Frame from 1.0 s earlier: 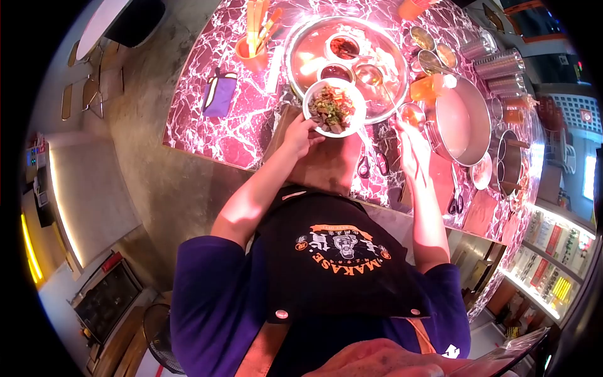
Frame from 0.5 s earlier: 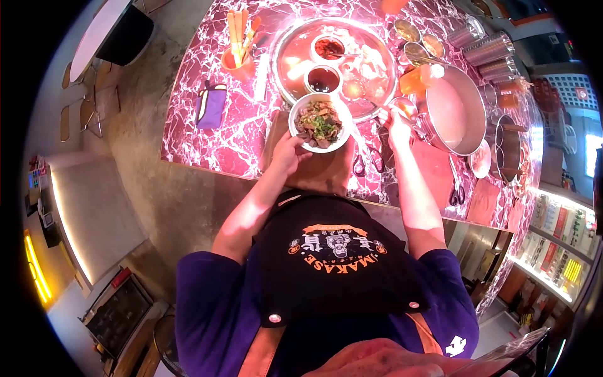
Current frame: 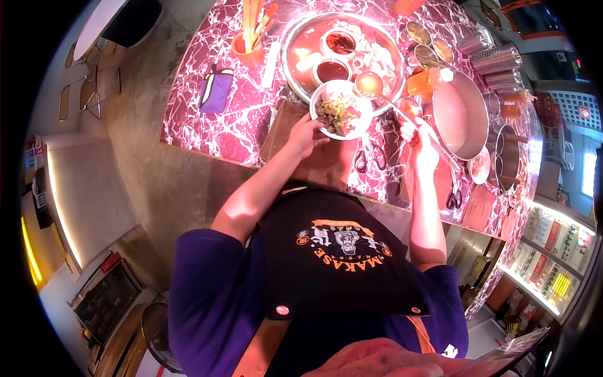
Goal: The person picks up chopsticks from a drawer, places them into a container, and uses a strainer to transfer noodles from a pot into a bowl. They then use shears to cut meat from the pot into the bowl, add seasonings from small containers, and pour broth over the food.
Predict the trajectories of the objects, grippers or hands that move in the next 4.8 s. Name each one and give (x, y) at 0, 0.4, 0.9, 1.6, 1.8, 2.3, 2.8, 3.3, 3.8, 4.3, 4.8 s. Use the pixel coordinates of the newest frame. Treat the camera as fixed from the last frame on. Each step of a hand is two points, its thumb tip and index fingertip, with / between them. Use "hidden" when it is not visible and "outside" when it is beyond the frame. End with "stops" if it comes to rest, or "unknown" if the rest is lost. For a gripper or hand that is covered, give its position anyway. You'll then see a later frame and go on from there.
white bowl of noodles and meat: (340, 109) (339, 108) (328, 110) (345, 105) (343, 102) (327, 101) (347, 87) (347, 6) outside outside hidden
long-handled steel ladle: (370, 85) (373, 74) (363, 85) (365, 87) (362, 82) (370, 85) (371, 68) (413, 115) (407, 115) (407, 120) (409, 114)
left hand: (321, 125)/(324, 114) (320, 124)/(322, 112) (309, 128)/(310, 114) (326, 119)/(329, 110) (324, 117)/(327, 107) (309, 118)/(310, 106) (326, 100)/(328, 92) (328, 17)/(333, 14) outside outside (329, 160)/(325, 156)
right hand: (423, 126)/(415, 119) (405, 132)/(402, 123) (400, 105)/(395, 101) (420, 133)/(414, 123) (410, 147)/(406, 136) (399, 112)/(395, 106) (411, 131)/(409, 121) (435, 163)/(431, 157) (432, 167)/(428, 160) (433, 168)/(428, 159) (380, 165)/(379, 167)

